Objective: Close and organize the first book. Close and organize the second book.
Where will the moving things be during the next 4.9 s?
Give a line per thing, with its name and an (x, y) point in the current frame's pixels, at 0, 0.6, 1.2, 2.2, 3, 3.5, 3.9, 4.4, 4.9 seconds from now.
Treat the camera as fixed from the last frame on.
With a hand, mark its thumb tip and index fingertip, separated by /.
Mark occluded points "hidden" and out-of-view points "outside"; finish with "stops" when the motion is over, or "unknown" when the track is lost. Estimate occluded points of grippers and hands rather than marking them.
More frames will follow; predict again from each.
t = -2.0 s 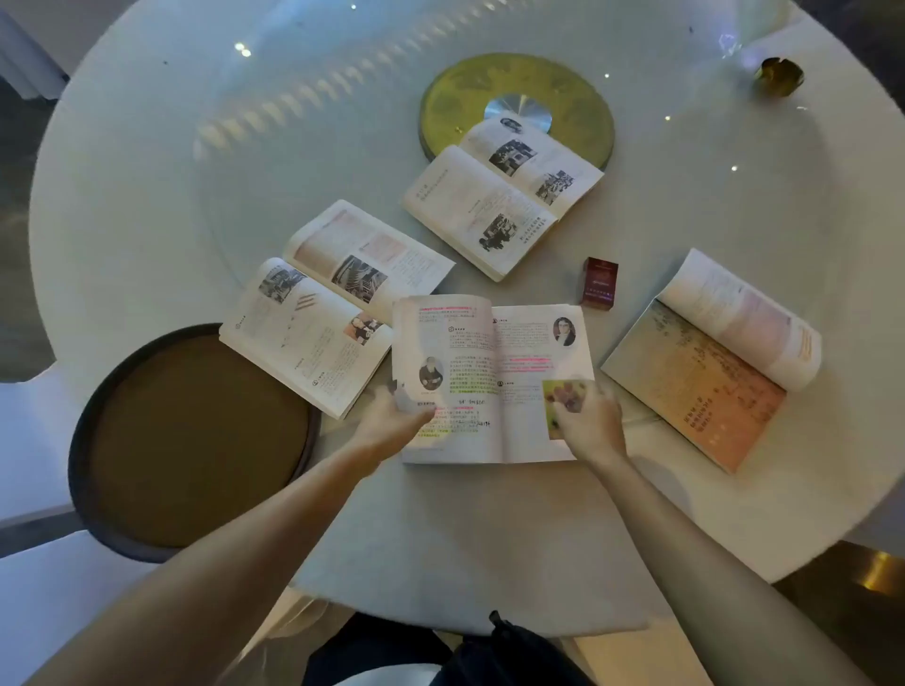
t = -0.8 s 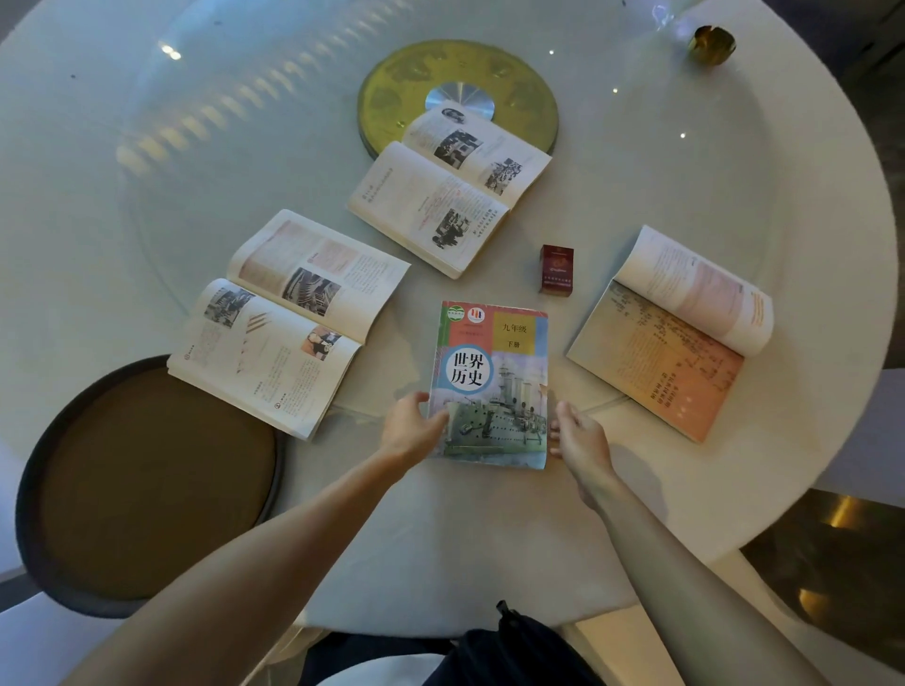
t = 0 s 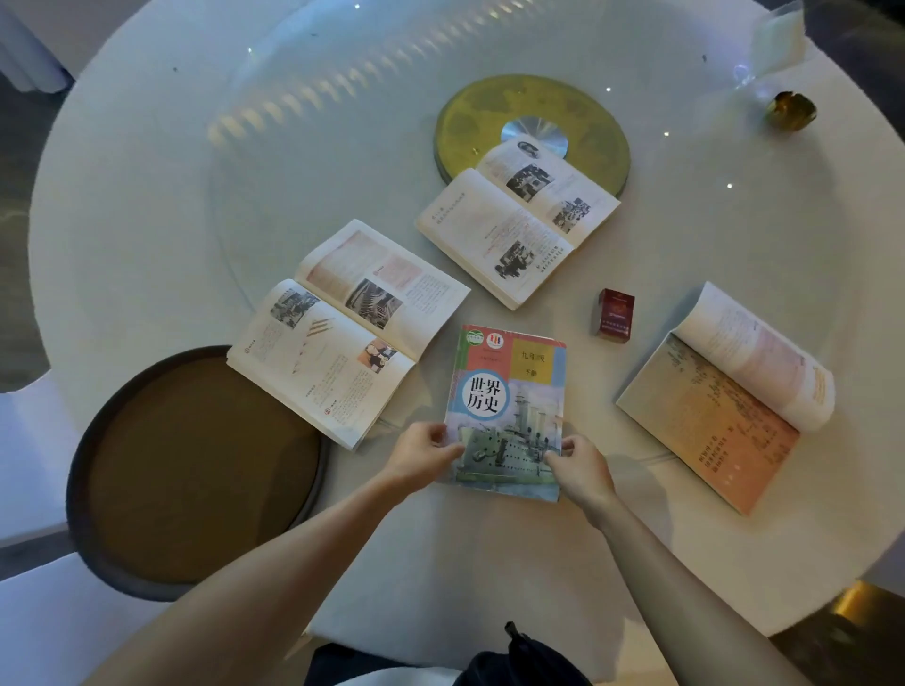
world history textbook with ship cover: (506, 413) (483, 403) (483, 403) (483, 403) (483, 403) (483, 403) (483, 403) (483, 403) hidden
tan world history book: (348, 330) (346, 329) (352, 327) (374, 326) (355, 330) (391, 314) (488, 385) (506, 407) (506, 410)
left hand: (459, 445)/(459, 442) (319, 326)/(296, 309) (275, 310)/(265, 328) (321, 330)/(325, 344) (319, 337)/(318, 337) (356, 297)/(367, 291) (439, 376)/(447, 370) (455, 410)/(455, 404) (460, 420)/(450, 411)
right hand: (550, 456)/(558, 462) (415, 347)/(432, 339) (397, 370)/(392, 378) (442, 321)/(451, 332) (404, 329)/(416, 324) (431, 329)/(422, 335) (533, 397)/(526, 397) (556, 423)/(547, 436) (556, 436)/(561, 448)

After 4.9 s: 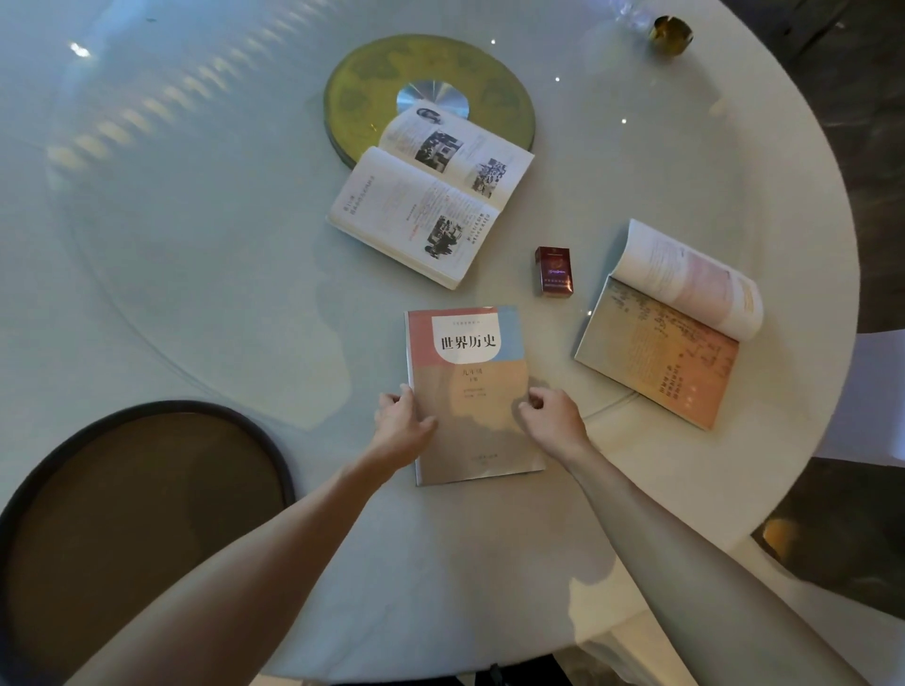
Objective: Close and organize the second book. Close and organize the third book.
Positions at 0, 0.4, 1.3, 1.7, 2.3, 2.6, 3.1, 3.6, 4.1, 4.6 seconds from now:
Chinese history textbook with horse chariot cover: (670, 322) (670, 322) (650, 342) (639, 355) (630, 353) (616, 357) (623, 351) (648, 300) (517, 342) (475, 403)
left hand: (427, 418)/(414, 410) (529, 346)/(509, 333) (600, 358)/(593, 357) (600, 378)/(572, 363) (604, 288)/(599, 307) (588, 337)/(559, 329) (617, 377)/(591, 335) (624, 312)/(623, 316) (489, 348)/(494, 333) (427, 416)/(428, 398)
right hand: (526, 408)/(534, 419) (613, 368)/(606, 368) (721, 411)/(716, 410) (736, 417)/(726, 413) (750, 333)/(722, 346) (708, 358)/(705, 363) (708, 380)/(705, 370) (753, 286)/(729, 298) (585, 356)/(584, 365) (531, 410)/(534, 425)

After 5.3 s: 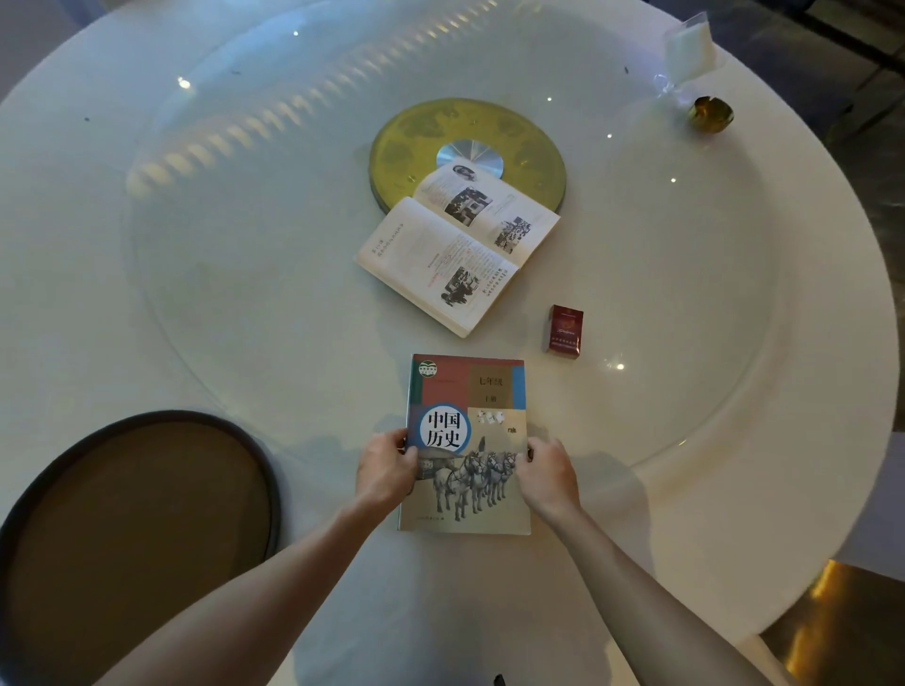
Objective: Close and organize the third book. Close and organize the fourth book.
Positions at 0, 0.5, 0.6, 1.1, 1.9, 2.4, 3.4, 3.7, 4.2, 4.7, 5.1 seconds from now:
Chinese history textbook with horse chariot cover: (467, 446) (460, 476) (460, 476) (460, 476) (460, 476) (460, 476) (460, 476) hidden hidden hidden hidden
Chinese history textbook with yellow relief cover: (458, 248) (458, 248) (458, 248) (461, 242) (466, 275) (486, 351) (473, 430) (466, 445) (469, 442) (466, 436) (461, 390)
left hand: (410, 447)/(421, 438) (432, 312)/(417, 320) (436, 295)/(423, 307) (429, 280)/(427, 285) (416, 277)/(399, 278) (443, 358)/(415, 359) (415, 456)/(415, 439) (404, 483)/(402, 459) (416, 475)/(419, 458) (406, 446)/(418, 460) (405, 402)/(413, 408)
right hand: (527, 451)/(523, 465) (528, 306)/(533, 304) (528, 275)/(538, 276) (513, 251)/(515, 251) (499, 320)/(488, 313) (485, 396)/(471, 381) (525, 451)/(521, 458) (518, 469)/(521, 471) (525, 465)/(522, 480) (525, 446)/(535, 463) (516, 397)/(525, 413)

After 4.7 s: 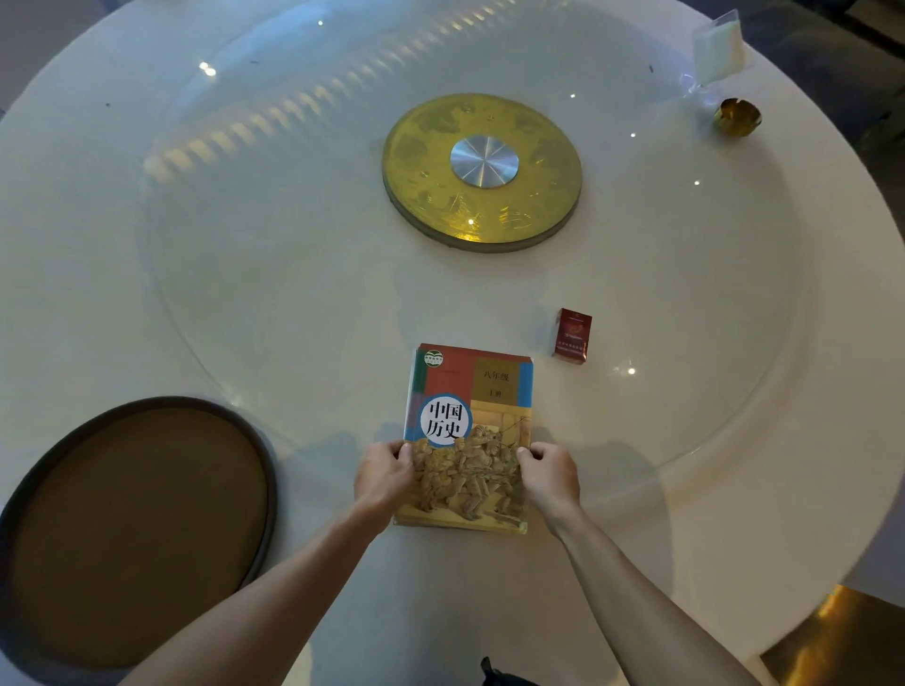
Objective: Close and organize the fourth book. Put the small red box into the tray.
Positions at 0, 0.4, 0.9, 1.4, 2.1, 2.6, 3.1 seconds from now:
Chinese history textbook with yellow relief cover: (467, 438) (464, 392) (466, 379) stops
small red box: (571, 335) (571, 335) (571, 335) (572, 330) (328, 372) (169, 501) (168, 517)
left hand: (406, 445)/(418, 460) (407, 401)/(415, 407) (507, 323)/(504, 317) (560, 333)/(559, 335) (322, 378)/(309, 378) (150, 519)/(142, 517) (150, 529)/(146, 522)
right hand: (526, 451)/(535, 470) (520, 402)/(528, 419) (575, 334)/(592, 342) (585, 339)/(580, 329) (348, 380)/(352, 377) (185, 499)/(200, 491) (179, 506)/(197, 500)

